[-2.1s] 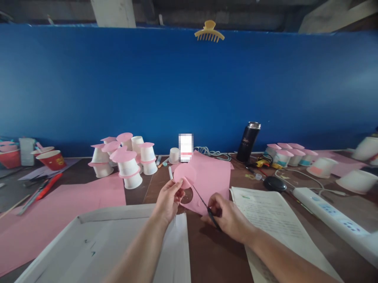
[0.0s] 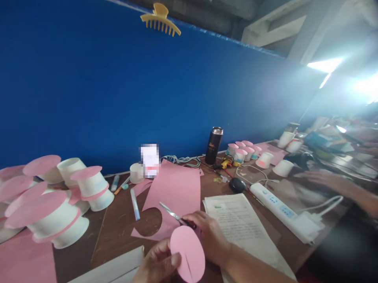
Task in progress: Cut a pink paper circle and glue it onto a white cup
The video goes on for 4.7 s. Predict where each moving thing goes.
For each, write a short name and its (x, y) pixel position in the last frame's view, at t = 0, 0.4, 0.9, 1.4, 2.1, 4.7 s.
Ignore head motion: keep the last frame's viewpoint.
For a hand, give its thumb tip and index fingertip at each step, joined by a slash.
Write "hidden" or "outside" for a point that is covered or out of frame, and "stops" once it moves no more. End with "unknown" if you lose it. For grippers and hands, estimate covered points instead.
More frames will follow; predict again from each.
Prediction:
black-handled scissors: (181, 221) (186, 217) (177, 225) (172, 227) (183, 238) (183, 238)
pink paper circle: (188, 254) (191, 248) (191, 246) (191, 255) (156, 207) hidden
left hand: (180, 255)/(185, 249) (181, 249)/(188, 244) (181, 253)/(187, 252) (181, 257)/(188, 251) (152, 214)/(152, 216) unknown
right hand: (187, 231)/(183, 223) (190, 228)/(187, 216) (189, 234)/(181, 225) (188, 236)/(181, 232) (196, 216)/(190, 213) (174, 187)/(178, 183)

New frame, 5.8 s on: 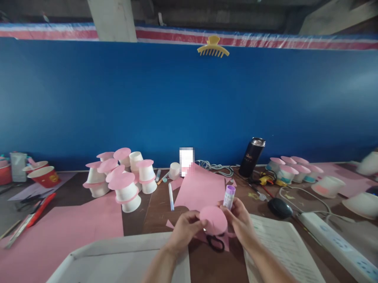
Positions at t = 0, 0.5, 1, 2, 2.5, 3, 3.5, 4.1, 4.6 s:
pink paper circle: (213, 220) (207, 210) (206, 214) stops
purple and white glue stick: (229, 197) (223, 200) (219, 202) (222, 202) (223, 206) (220, 205) (219, 207) (245, 194) (231, 202)
purple glue stick cap: hidden hidden hidden hidden (231, 223) (215, 219) (211, 224) (197, 212) (179, 210)
left hand: (206, 220)/(205, 223) (202, 211)/(198, 207) (200, 218)/(200, 204) (200, 215)/(202, 213) (200, 215)/(203, 212) (215, 223)/(209, 221) (212, 225)/(207, 224) (199, 217)/(194, 218) (178, 210)/(172, 210)
right hand: (222, 206)/(223, 203) (215, 207)/(219, 212) (213, 209)/(217, 211) (217, 206)/(220, 211) (225, 203)/(221, 204) (222, 209)/(217, 202) (215, 212)/(211, 204) (242, 191)/(238, 192) (228, 203)/(223, 203)

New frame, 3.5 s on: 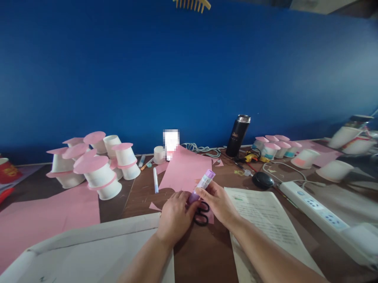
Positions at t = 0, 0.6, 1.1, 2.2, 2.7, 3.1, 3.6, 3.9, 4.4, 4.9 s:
pink paper circle: (190, 194) (190, 194) (190, 194) (189, 190) (187, 186) (188, 187) (188, 184) (188, 187) stops
purple and white glue stick: (204, 183) (229, 168) (215, 176) (210, 177) (205, 178) (202, 182) (204, 181) (204, 181) (206, 179) (199, 181)
purple glue stick cap: (193, 198) (178, 188) (160, 190) (154, 197) stops
left hand: (196, 201)/(192, 201) (182, 194)/(177, 197) (162, 191)/(155, 193) (193, 200)/(190, 196) (183, 190)/(184, 199) (184, 191)/(185, 194) (186, 189)/(184, 195) (186, 187)/(181, 195) (189, 188)/(185, 193) (187, 184)/(184, 190)
right hand: (198, 187)/(196, 181) (226, 165)/(223, 167) (212, 177)/(207, 179) (208, 177)/(203, 178) (197, 184)/(196, 180) (195, 187)/(196, 188) (198, 187)/(198, 189) (197, 187)/(198, 189) (199, 185)/(198, 184) (193, 188)/(194, 179)

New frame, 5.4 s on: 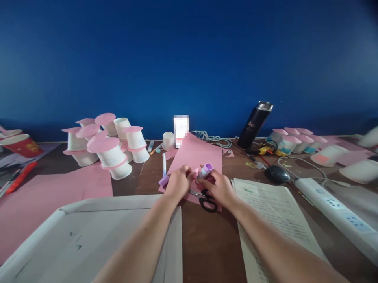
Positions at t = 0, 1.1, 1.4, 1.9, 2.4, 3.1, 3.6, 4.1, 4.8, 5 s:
purple and white glue stick: (204, 171) (203, 174) (201, 172) (214, 165) (199, 174) (200, 174) (213, 168) (206, 175) (205, 174) (214, 170)
right hand: (201, 180)/(200, 171) (203, 182)/(202, 176) (200, 180)/(198, 174) (207, 173)/(210, 171) (200, 181)/(199, 175) (199, 180)/(199, 176) (205, 176)/(210, 175) (205, 182)/(209, 181) (204, 181)/(207, 179) (209, 178)/(213, 178)

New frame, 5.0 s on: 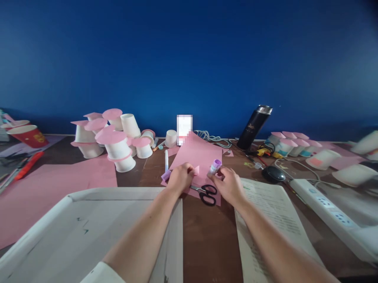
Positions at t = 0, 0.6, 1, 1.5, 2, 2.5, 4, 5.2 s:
pink paper circle: (196, 171) (197, 171) (197, 172) (201, 167) (202, 167) (201, 167) (208, 169) (213, 172)
purple and white glue stick: (214, 167) (212, 171) (227, 163) (233, 162) (235, 157) (237, 157) stops
left hand: (194, 171)/(194, 174) (194, 171)/(194, 174) (196, 170)/(195, 172) (196, 167)/(197, 167) (196, 168)/(197, 169) (197, 168)/(198, 169) (202, 166)/(202, 170) (207, 171)/(206, 174)
right hand: (209, 175)/(213, 174) (210, 178)/(213, 178) (230, 161)/(228, 162) (233, 163)/(228, 161) (234, 162)/(230, 157) (234, 162)/(232, 158) (216, 166)/(216, 173) (220, 165)/(222, 172)

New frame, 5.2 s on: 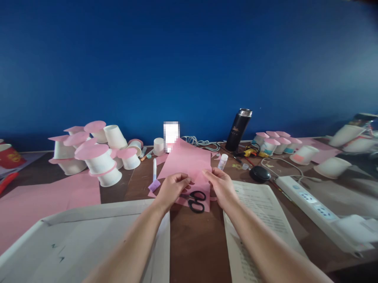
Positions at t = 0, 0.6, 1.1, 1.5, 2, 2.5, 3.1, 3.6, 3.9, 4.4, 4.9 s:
pink paper circle: (199, 178) (199, 175) (198, 170) (198, 170) (193, 169) (198, 173) (199, 174) (198, 173) (198, 173) (196, 174) (192, 168)
right hand: (205, 170)/(208, 177) (204, 170)/(205, 176) (203, 170)/(206, 176) (202, 170)/(205, 176) (195, 173)/(195, 179) (196, 173)/(195, 175) (197, 172)/(196, 174) (197, 173)/(199, 180) (197, 173)/(200, 181) (195, 174)/(194, 178) (192, 177)/(192, 181)

